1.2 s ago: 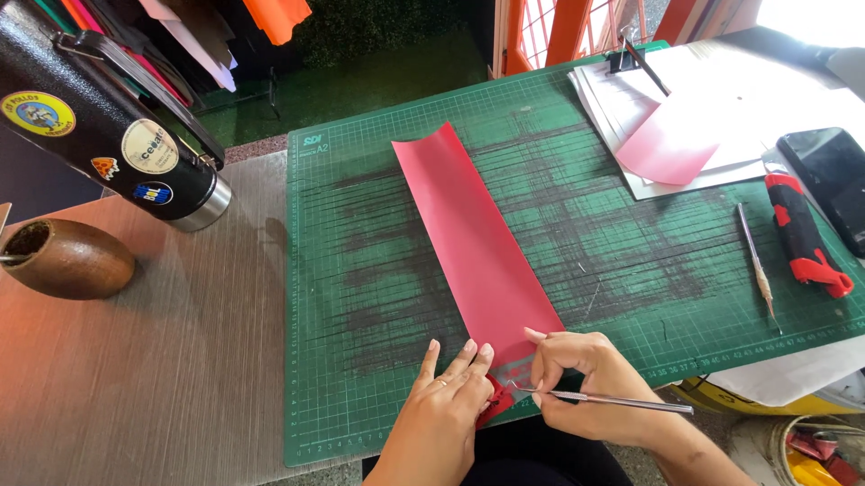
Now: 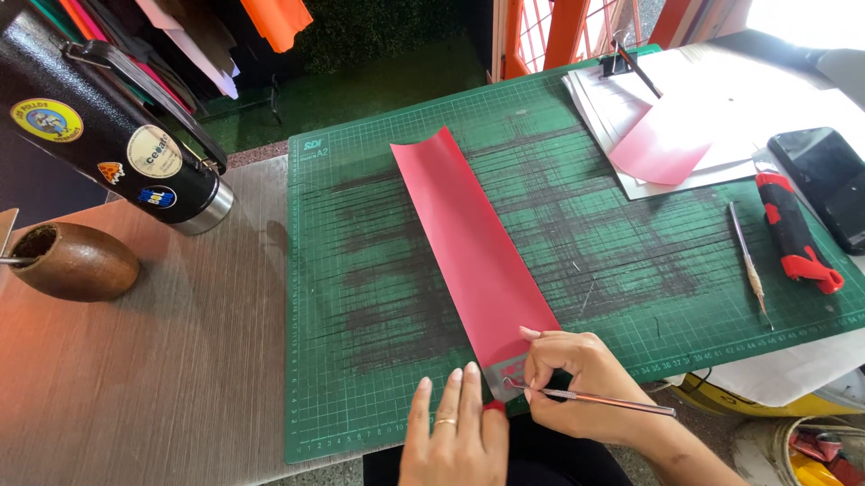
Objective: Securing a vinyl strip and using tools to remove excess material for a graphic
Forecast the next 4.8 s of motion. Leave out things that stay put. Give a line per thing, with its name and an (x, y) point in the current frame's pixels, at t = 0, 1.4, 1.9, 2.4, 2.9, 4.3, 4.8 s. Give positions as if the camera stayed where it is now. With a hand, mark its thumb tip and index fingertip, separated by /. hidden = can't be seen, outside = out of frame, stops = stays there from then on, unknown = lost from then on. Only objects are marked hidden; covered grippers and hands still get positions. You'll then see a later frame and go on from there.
long pink-red vinyl strip: (473, 259) (481, 265) (480, 261) (477, 263) (438, 206) (431, 210) (431, 206)
silver metal weeding pick: (591, 397) (637, 344) (586, 340) (548, 338) (518, 335) (524, 310) (532, 331)
crumpled red vinyl scrap: (495, 408) (556, 267) hidden hidden hidden hidden hidden
left hand: (495, 403)/(485, 427) (510, 276)/(499, 237) (521, 297)/(507, 248) (521, 296)/(505, 247) (470, 248)/(465, 217) (455, 331)/(452, 271) (450, 321)/(452, 269)
right hand: (530, 389)/(552, 393) (564, 264)/(566, 265) unknown

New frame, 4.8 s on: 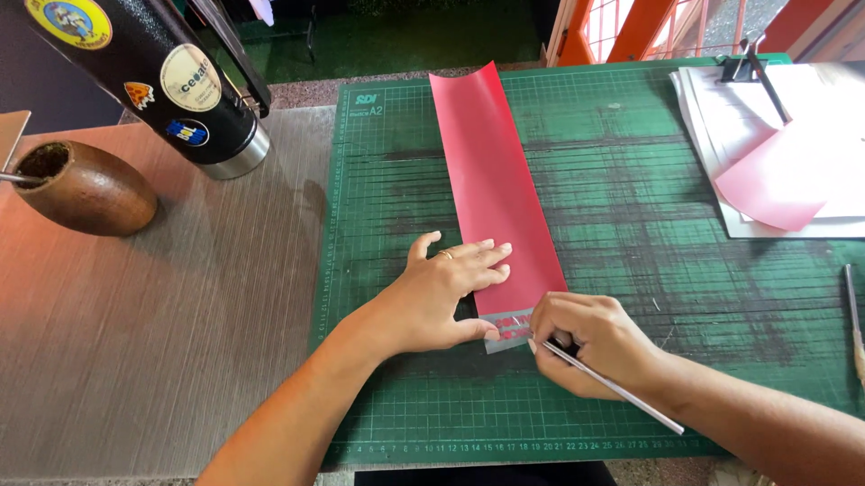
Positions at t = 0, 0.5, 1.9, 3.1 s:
long pink-red vinyl strip: (496, 203) (496, 206) (495, 207) (498, 223)
silver metal weeding pick: (597, 377) (582, 391) (593, 398) (660, 341)
left hand: (495, 338)/(505, 278) (495, 339)/(507, 279) (498, 344)/(502, 284) (538, 337)/(545, 333)
right hand: (534, 341)/(543, 345) (522, 344)/(547, 360) (522, 356)/(555, 375) (575, 331)/(593, 330)

